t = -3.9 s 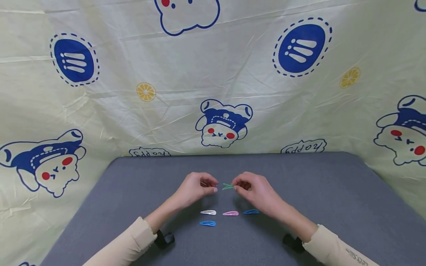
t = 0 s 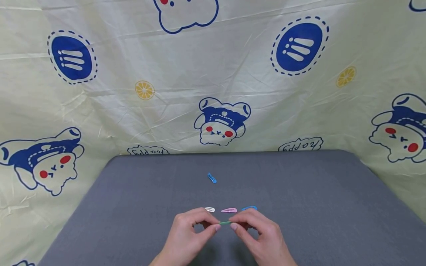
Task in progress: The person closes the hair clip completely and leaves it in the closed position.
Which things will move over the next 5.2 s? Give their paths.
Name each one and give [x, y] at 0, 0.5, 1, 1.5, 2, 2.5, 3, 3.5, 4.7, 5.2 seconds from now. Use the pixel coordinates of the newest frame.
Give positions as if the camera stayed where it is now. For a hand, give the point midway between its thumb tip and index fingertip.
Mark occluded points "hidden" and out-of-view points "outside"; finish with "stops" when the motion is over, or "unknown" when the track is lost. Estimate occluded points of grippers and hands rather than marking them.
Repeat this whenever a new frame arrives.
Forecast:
green snap hair clip: [226, 222] [225, 224] [226, 226] [226, 224] [228, 222] [229, 222] [232, 216] [232, 215] [231, 218] [230, 219]
left hand: [229, 225] [228, 225] [228, 226] [230, 224] [228, 223] [229, 221] [232, 216] [233, 215] [232, 219] [231, 221]

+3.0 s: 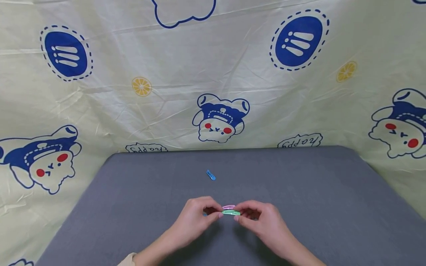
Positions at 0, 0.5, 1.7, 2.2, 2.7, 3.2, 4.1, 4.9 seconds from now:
left hand: [231, 213] [231, 212] [231, 217] [230, 218] [230, 217] [230, 217] [216, 184] [209, 170]
right hand: [241, 213] [241, 213] [240, 216] [240, 217] [240, 216] [241, 215] [237, 191] [227, 174]

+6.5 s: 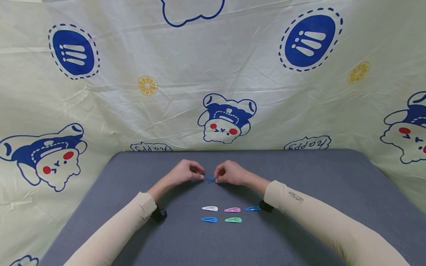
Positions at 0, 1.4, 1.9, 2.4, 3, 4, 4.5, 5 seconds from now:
blue snap hair clip: [212, 179] [221, 170] [227, 173] [235, 181] [241, 191] [238, 211] [235, 214] [233, 215]
left hand: [212, 174] [213, 171] [217, 173] [222, 180] [226, 192] [235, 208] [237, 213] [237, 217]
right hand: [223, 179] [232, 170] [238, 175] [247, 181] [253, 190] [250, 208] [246, 213] [246, 213]

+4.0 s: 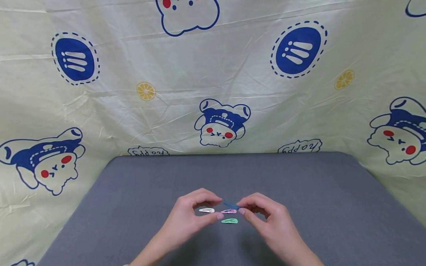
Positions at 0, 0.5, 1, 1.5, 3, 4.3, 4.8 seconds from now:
blue snap hair clip: [233, 207] [230, 211] [229, 212] [229, 213] [231, 211] [252, 216] [256, 216]
left hand: [230, 207] [233, 211] [233, 215] [232, 217] [236, 213] [252, 216] [256, 217]
right hand: [245, 206] [241, 210] [241, 211] [241, 213] [244, 208] [262, 216] [265, 216]

